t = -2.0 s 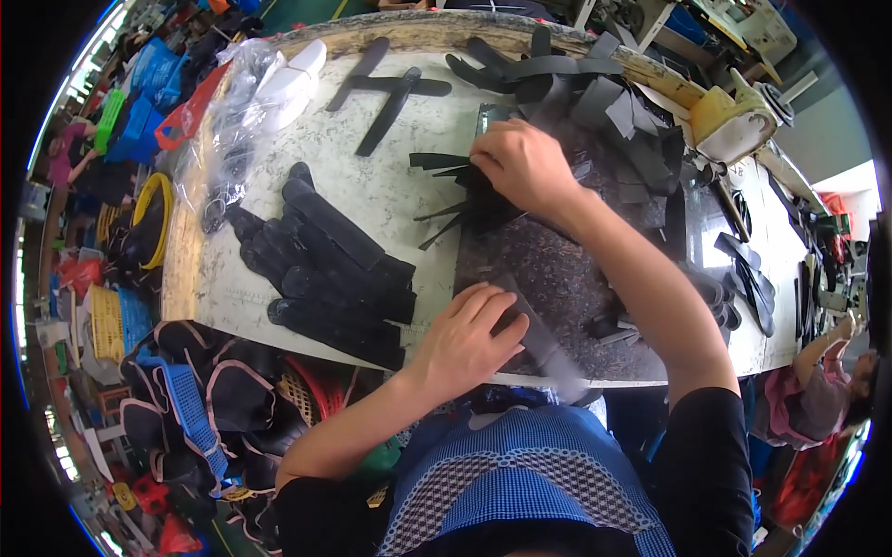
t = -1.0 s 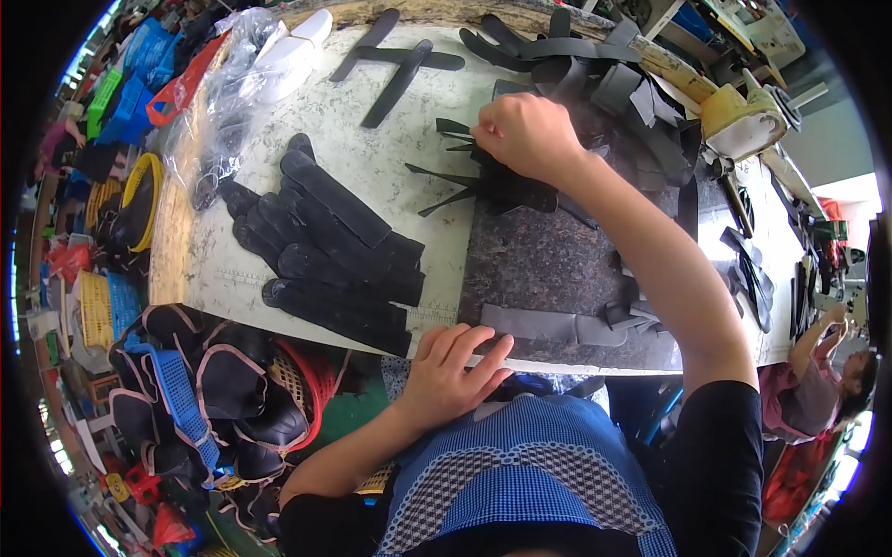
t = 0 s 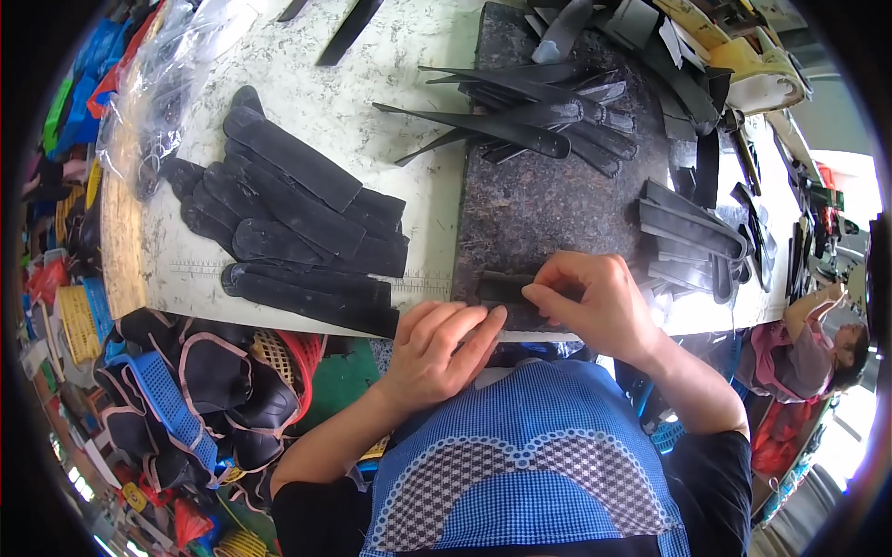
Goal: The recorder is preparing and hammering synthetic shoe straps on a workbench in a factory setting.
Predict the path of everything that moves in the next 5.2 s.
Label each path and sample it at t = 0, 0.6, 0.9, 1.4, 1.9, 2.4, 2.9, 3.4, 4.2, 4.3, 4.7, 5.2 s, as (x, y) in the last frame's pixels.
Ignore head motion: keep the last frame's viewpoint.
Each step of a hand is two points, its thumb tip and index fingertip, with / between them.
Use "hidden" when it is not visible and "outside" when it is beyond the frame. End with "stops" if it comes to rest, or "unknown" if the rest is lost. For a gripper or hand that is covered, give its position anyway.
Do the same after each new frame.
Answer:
wide grey synthetic strip: (527, 281) (550, 285) (531, 297) (523, 319) (652, 208) (652, 208) hidden hidden hidden hidden hidden hidden
narrow black strap: (527, 290) (537, 294) (518, 303) (516, 315) (652, 209) (652, 209) hidden hidden hidden hidden hidden hidden
wide grey synthetic strip: hidden hidden hidden hidden hidden hidden hidden (693, 100) (606, 258) (593, 257) (572, 303) (553, 285)
narrow black strap: hidden hidden hidden hidden hidden hidden hidden hidden hidden hidden (484, 130) (572, 308)
wide grey synthetic strip: hidden hidden hidden hidden hidden (723, 107) (701, 161) (661, 135) (695, 150) (713, 156) stops
left hand: (488, 337)/(501, 313) (509, 334)/(533, 305) (502, 344)/(523, 304) (489, 338)/(514, 329) (647, 305)/(693, 263) (642, 81)/(676, 65) (703, 88)/(700, 135) (644, 93)/(644, 95) (528, 265)/(524, 248) (516, 252)/(509, 266) (502, 273)/(477, 246) (501, 337)/(500, 299)
right hand: (532, 299)/(538, 290) (622, 298)/(618, 305) (590, 312)/(607, 314) (574, 328)/(610, 324) (742, 210)/(740, 211) (766, 151)/(771, 156) (722, 240)/(734, 239) (730, 191)/(737, 164) (735, 173)/(731, 148) (693, 179)/(686, 161) (439, 128)/(451, 110) (583, 308)/(579, 301)

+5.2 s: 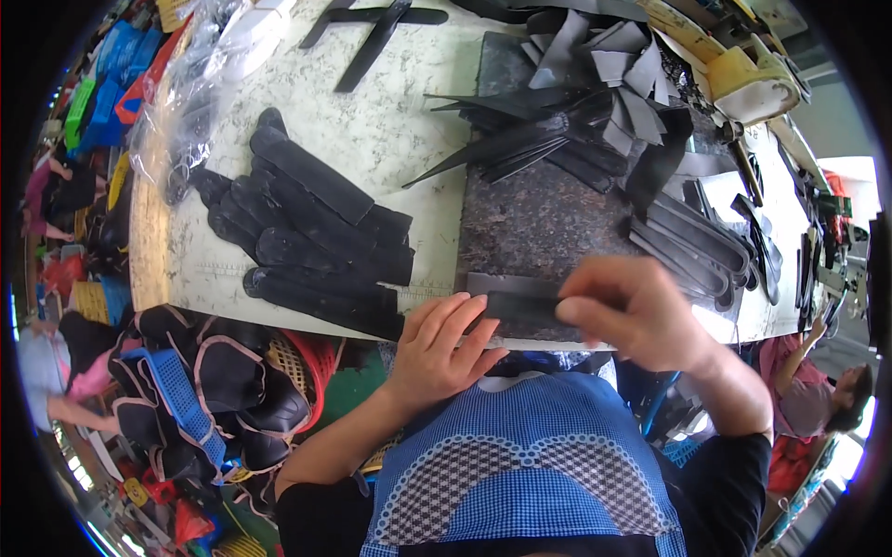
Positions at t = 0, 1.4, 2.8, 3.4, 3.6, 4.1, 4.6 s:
wide grey synthetic strip: (537, 292) (565, 288) (717, 267) (717, 267) hidden hidden hidden
narrow black strap: (544, 308) (567, 294) (717, 269) (717, 269) hidden hidden hidden
wide grey synthetic strip: (658, 157) (658, 157) (679, 115) (702, 111) (670, 152) (644, 110) (603, 144)
wide grey synthetic strip: hidden hidden hidden hidden (674, 76) (674, 65) (661, 57)
left hand: (498, 347)/(496, 310) (528, 344)/(536, 290) (651, 85)/(659, 83) (736, 99)/(729, 61) (700, 46)/(690, 74) (689, 145)/(728, 156) (622, 239)/(641, 252)
right hand: (564, 313)/(562, 307) (594, 306)/(612, 306) (714, 83)/(714, 88) (755, 98)/(749, 94) (728, 75)/(714, 75) (726, 55)/(706, 60) (708, 27)/(693, 30)

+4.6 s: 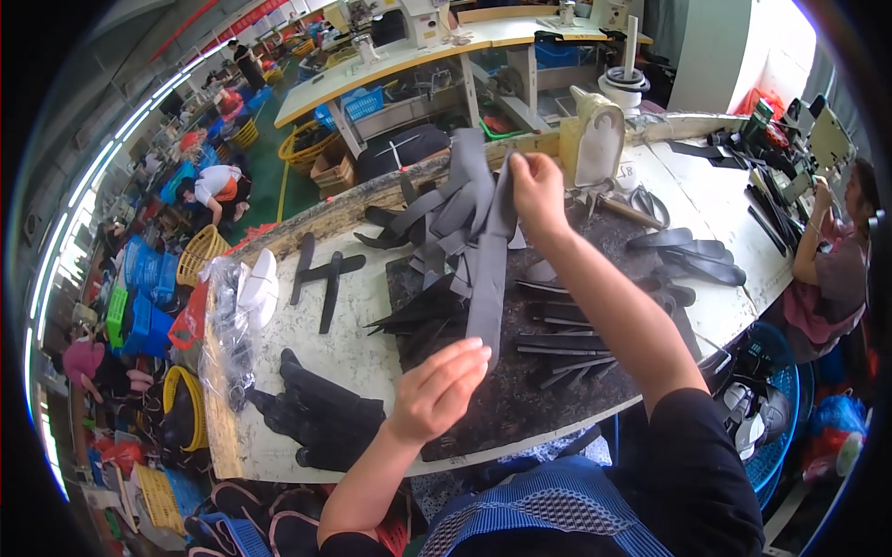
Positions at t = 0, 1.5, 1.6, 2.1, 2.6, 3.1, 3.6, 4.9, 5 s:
wide grey synthetic strip: (570, 258) (570, 258) (570, 258) (570, 258) (570, 258) (570, 258) (570, 258) (508, 315) (492, 330)
wide grey synthetic strip: (486, 299) (555, 426) (565, 392) (523, 419) (523, 419) (531, 418) (531, 426) hidden hidden
narrow black strap: hidden (399, 271) (466, 285) (529, 396) (476, 421) (501, 417) (513, 419) hidden hidden
wide grey synthetic strip: (503, 202) hidden hidden (560, 226) (560, 226) (560, 226) (560, 226) (420, 395) (446, 422)
left hand: (478, 365)/(482, 368) (553, 463)/(557, 419) (577, 443)/(571, 393) (495, 473)/(477, 437) (493, 470)/(477, 442) (486, 465)/(477, 437) (524, 466)/(521, 423) (424, 382)/(402, 377) (437, 414)/(416, 416)
right hand: (510, 153)/(508, 161) (398, 291)/(403, 290) (436, 251)/(428, 258) (532, 396)/(539, 397) (477, 423)/(484, 425) (532, 403)/(548, 399) (548, 407)/(561, 396) (510, 281)/(498, 270) (463, 335)/(452, 324)

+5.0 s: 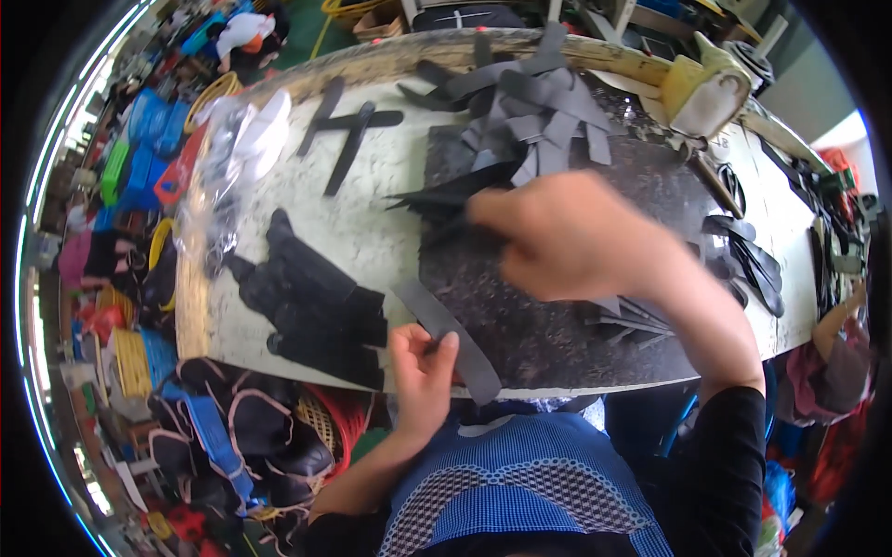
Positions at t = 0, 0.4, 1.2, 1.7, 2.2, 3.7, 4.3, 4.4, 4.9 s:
wide grey synthetic strip: (562, 259) (471, 288) (471, 288) (471, 288) (471, 288) (514, 331) (512, 336) (503, 335) (492, 357)
wide grey synthetic strip: (452, 337) (457, 352) (526, 336) (526, 336) (512, 344) (625, 321) stops
narrow black strap: hidden (445, 198) (433, 158) (480, 346) (481, 346) (625, 322) stops
narrow black strap: hidden hidden hidden hidden hidden hidden (458, 217) (447, 187) (502, 339)
left hand: (450, 334)/(423, 329) (463, 386)/(457, 370) (480, 393)/(474, 358) (476, 393)/(471, 365) (471, 390)/(471, 365) (513, 398)/(507, 348) (469, 368)/(476, 353) (464, 386)/(473, 374) (468, 406)/(466, 376)
right hand: (521, 250)/(511, 231) (454, 195)/(454, 189) (466, 178)/(465, 168) (491, 351)/(500, 345) (492, 347)/(507, 342) (598, 165)/(607, 161) (471, 214)/(461, 199) (466, 203)/(455, 190) (510, 325)/(527, 347)

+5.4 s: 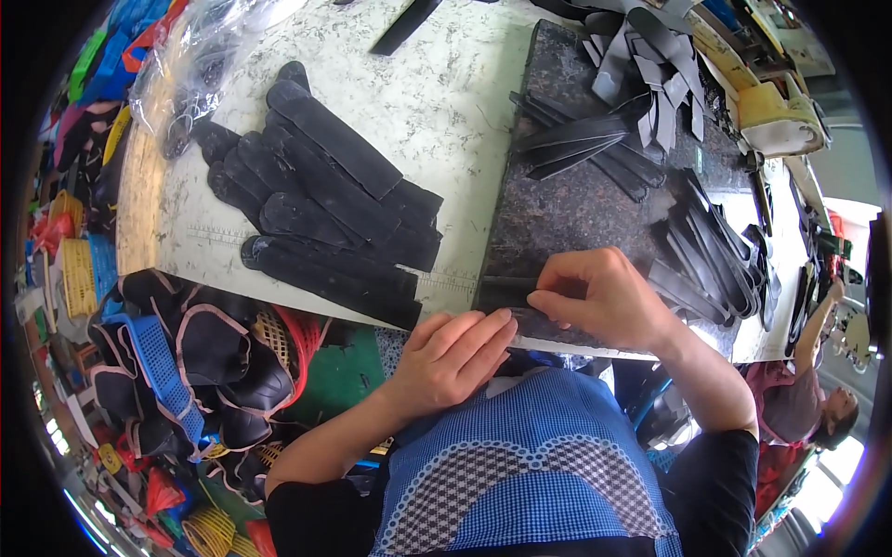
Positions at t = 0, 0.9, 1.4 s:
wide grey synthetic strip: (537, 290) (554, 291) (690, 263)
narrow black strap: (537, 298) (551, 296) (689, 262)
left hand: (497, 352)/(509, 326) (548, 365)/(570, 306) (563, 171)/(575, 137)
right hand: (540, 301)/(548, 298) (607, 305)/(623, 305) (728, 297)/(743, 304)

